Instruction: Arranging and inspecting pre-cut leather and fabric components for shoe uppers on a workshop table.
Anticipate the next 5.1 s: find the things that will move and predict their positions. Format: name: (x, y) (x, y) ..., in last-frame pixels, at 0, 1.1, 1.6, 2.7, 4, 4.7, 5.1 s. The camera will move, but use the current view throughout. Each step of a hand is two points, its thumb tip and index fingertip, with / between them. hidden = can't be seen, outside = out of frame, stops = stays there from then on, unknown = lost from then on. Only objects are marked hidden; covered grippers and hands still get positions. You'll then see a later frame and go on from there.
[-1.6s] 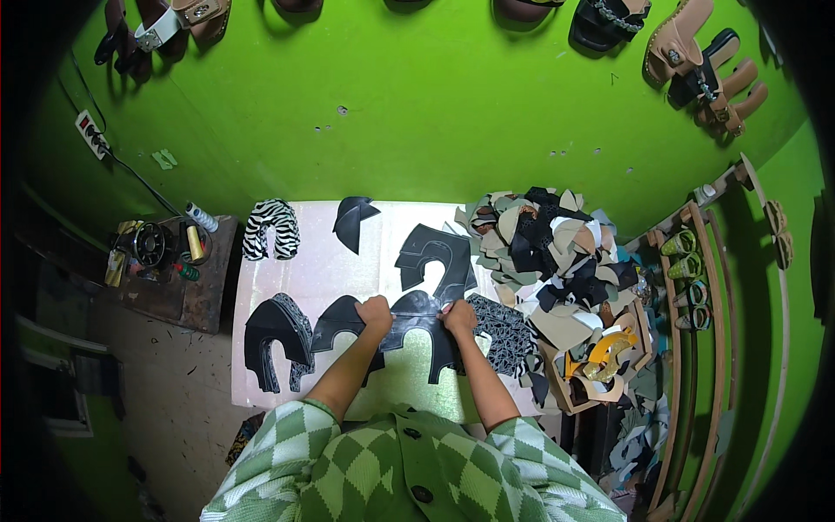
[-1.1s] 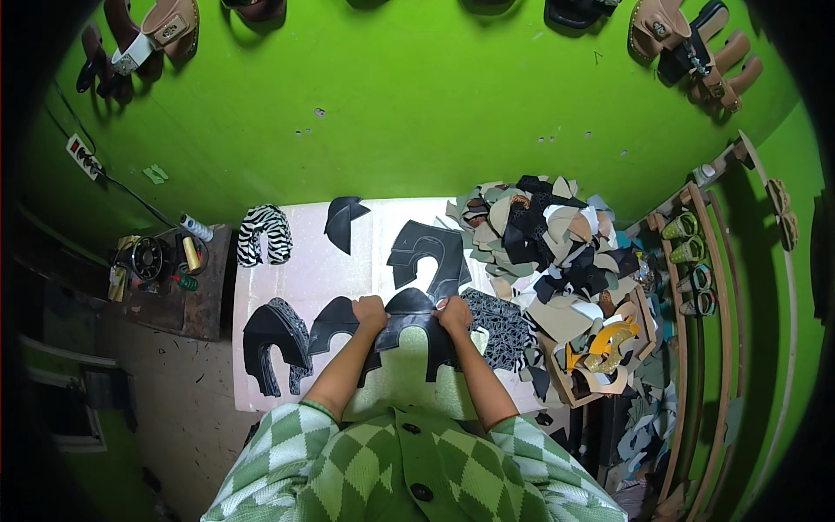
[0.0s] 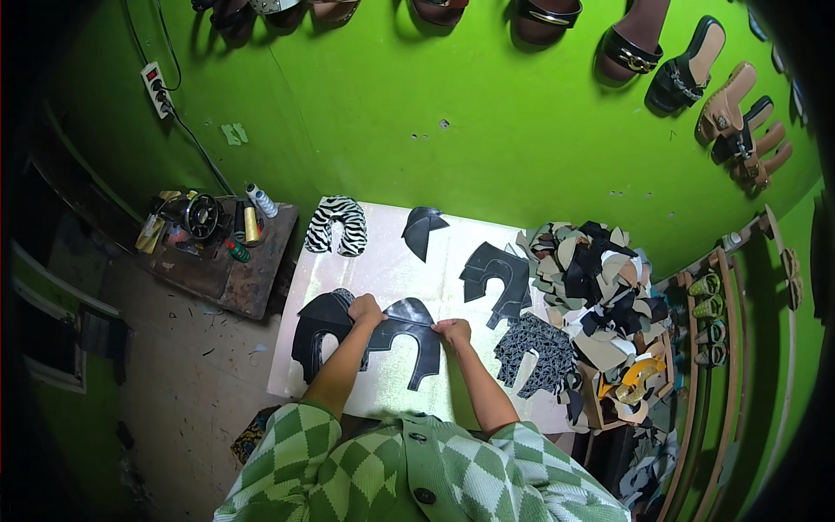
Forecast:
black U-shaped leather piece: (500, 266) (500, 266) (500, 266) (499, 268) (477, 323) stops
black leather toe cap: (416, 238) (416, 238) (416, 238) (416, 238) (416, 238) (446, 245) (482, 296)
left hand: (386, 318)/(372, 309) (388, 316)/(389, 315) (395, 336)/(395, 316) (471, 268)/(465, 261) (430, 293)/(423, 284) (434, 263)/(427, 256) (461, 311)/(459, 301)
right hand: (432, 327)/(440, 327) (432, 328)/(430, 324) (427, 336)/(425, 326) (517, 300)/(526, 297) (497, 320)/(503, 312) (476, 292)/(484, 276) (496, 309)/(498, 314)

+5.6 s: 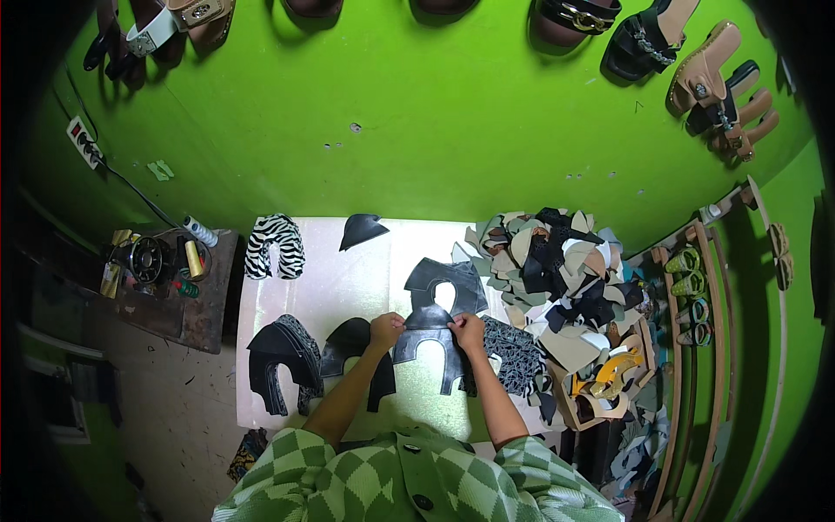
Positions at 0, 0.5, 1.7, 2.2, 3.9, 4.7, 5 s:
black U-shaped leather piece: (428, 335) (428, 335) (429, 334) (430, 335) (427, 331) (353, 350) (353, 352)
black leather toe cap: (428, 318) (427, 317) (431, 318) (430, 319) (427, 314) (354, 333) (354, 333)
left hand: (405, 328)/(402, 323) (403, 326)/(401, 322) (417, 349)/(419, 330) (422, 352)/(421, 330) (403, 321)/(393, 322) (333, 336)/(331, 333) (327, 336)/(327, 331)
right hand: (449, 324)/(456, 320) (450, 325)/(457, 321) (442, 340)/(438, 327) (440, 342)/(435, 326) (450, 323)/(459, 322) (388, 342)/(389, 344) (388, 344)/(391, 346)

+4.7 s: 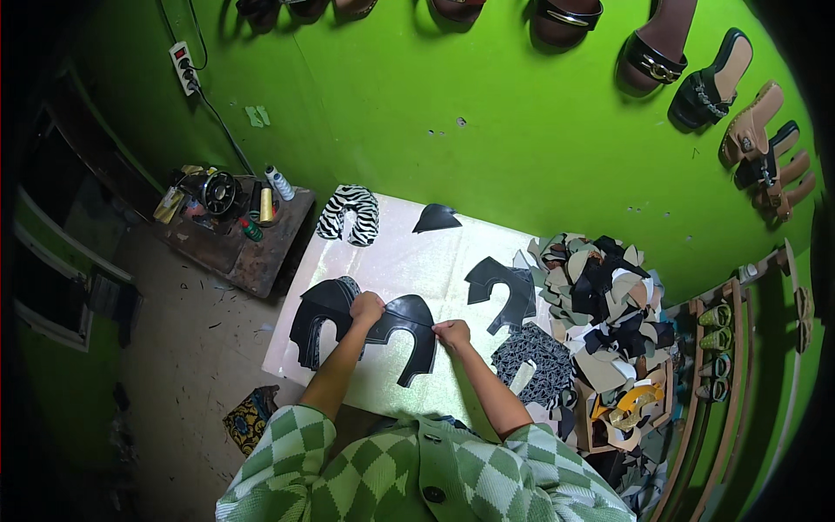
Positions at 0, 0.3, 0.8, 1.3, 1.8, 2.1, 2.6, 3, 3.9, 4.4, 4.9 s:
black U-shaped leather piece: (501, 274) (501, 274) (501, 274) (503, 275) (498, 276) (475, 324) (473, 326) stops
black leather toe cap: (436, 219) (436, 219) (436, 219) (436, 219) (436, 219) (436, 219) (436, 219) (436, 219) (471, 297) (481, 313) (480, 311)
left hand: (383, 310)/(382, 307) (378, 309)/(379, 304) (379, 303)/(381, 303) (460, 289)/(455, 274) (462, 279)/(455, 279) (440, 332)/(435, 330) (435, 301)/(430, 293) (416, 245)/(406, 235) (446, 304)/(442, 301) (454, 316)/(448, 313) (451, 315)/(448, 312)
right hand: (434, 328)/(434, 331) (434, 330)/(435, 333) (443, 323)/(451, 318) (511, 317)/(531, 306) (517, 312)/(525, 306) (504, 348)/(512, 342) (500, 323)/(508, 318) (467, 254)/(473, 246) (487, 315)/(493, 314) (497, 330)/(504, 327) (494, 329)/(501, 327)

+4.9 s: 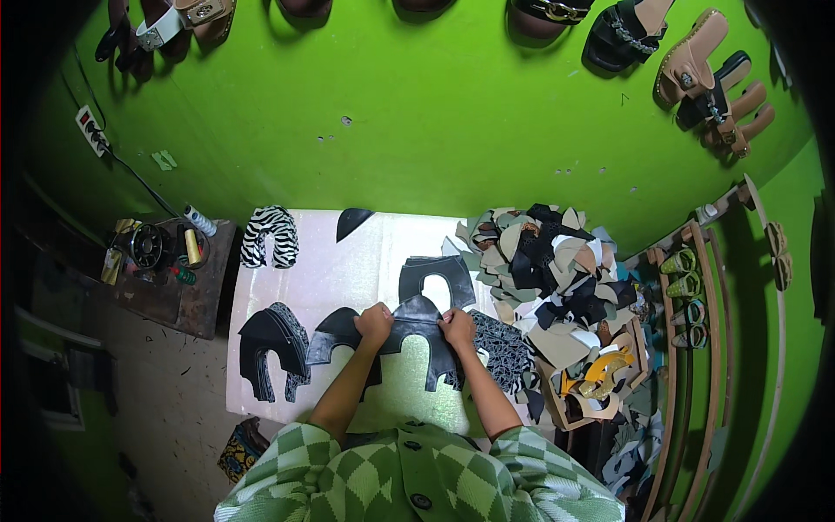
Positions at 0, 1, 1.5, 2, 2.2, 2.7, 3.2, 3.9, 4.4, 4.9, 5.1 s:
black U-shaped leather piece: (416, 329) (416, 332) (414, 331) (418, 327) (418, 326) (418, 325) (414, 325) (377, 317) (347, 337) stops
black leather toe cap: (416, 309) (416, 309) (415, 310) (417, 310) (417, 309) (419, 308) (415, 307) (379, 296) (350, 319) stops
left hand: (391, 317)/(387, 315) (400, 340)/(407, 322) (402, 340)/(412, 322) (402, 335)/(410, 319) (401, 334)/(409, 318) (394, 317)/(389, 310) (391, 315)/(383, 315) (349, 308)/(346, 307) (321, 324)/(318, 324) stops
right hand: (438, 323)/(446, 319) (435, 341)/(432, 324) (430, 341)/(423, 323) (444, 333)/(437, 319) (447, 330)/(436, 318) (453, 328)/(453, 319) (441, 323)/(453, 318) (406, 315)/(411, 315) (378, 333)/(380, 333) (373, 336)/(380, 331) (372, 337)/(379, 330)

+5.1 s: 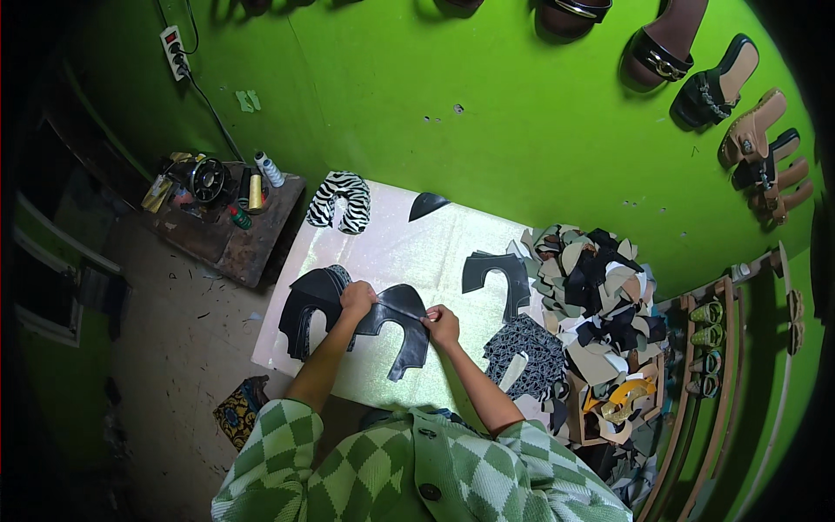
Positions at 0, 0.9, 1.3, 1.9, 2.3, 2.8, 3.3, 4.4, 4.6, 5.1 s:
black U-shaped leather piece: (496, 264) (496, 264) (496, 264) (496, 264) (496, 264) (493, 263) (496, 265) (471, 307) stops
black leather toe cap: (427, 205) (427, 205) (427, 205) (427, 205) (427, 205) (427, 205) (427, 205) (427, 205) (427, 207) (472, 269)
left hand: (375, 300)/(371, 297) (378, 301)/(371, 296) (386, 308)/(379, 304) (380, 306)/(378, 307) (386, 310)/(379, 303) (430, 290)/(422, 283) (466, 287)/(456, 281) (415, 239)/(404, 231) (413, 226)/(401, 221) (447, 275)/(443, 269)
right hand: (421, 319)/(429, 314) (424, 310)/(429, 308) (423, 321)/(425, 317) (425, 318)/(422, 319) (429, 322)/(428, 315) (507, 304)/(522, 294) (519, 299)/(528, 294) (502, 325)/(512, 321) (494, 327)/(503, 323) (495, 300)/(506, 284)

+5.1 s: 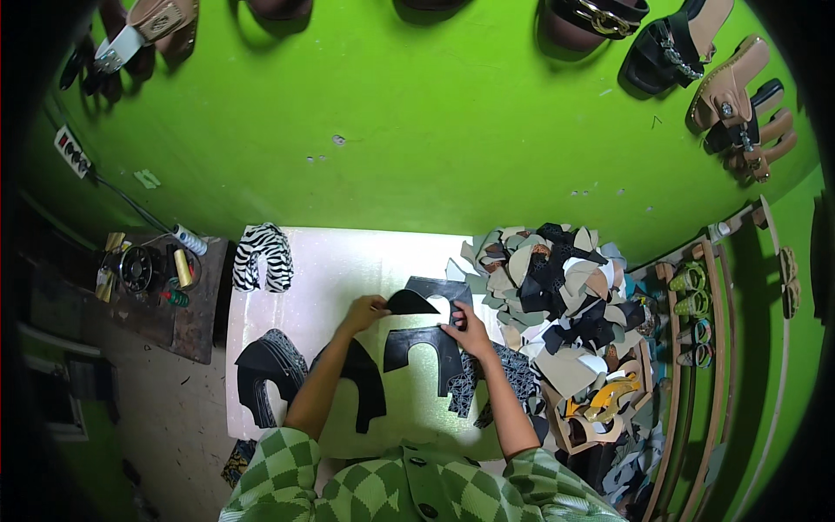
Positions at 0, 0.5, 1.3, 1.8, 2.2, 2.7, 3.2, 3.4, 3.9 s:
black leather toe cap: (411, 303) (415, 320) stops
left hand: (389, 311)/(384, 304) (397, 331)/(390, 325) (397, 328)/(395, 325) (406, 353)/(410, 332) (404, 355)/(411, 332) (404, 356)/(409, 332) (392, 333)/(382, 328) stops
right hand: (445, 328)/(455, 307) (437, 325)/(443, 327) (441, 327)/(439, 325) (436, 350)/(431, 329) (436, 351)/(431, 330) (436, 344)/(432, 327) (444, 326)/(454, 318) (440, 324)/(453, 319) (436, 324)/(446, 325)

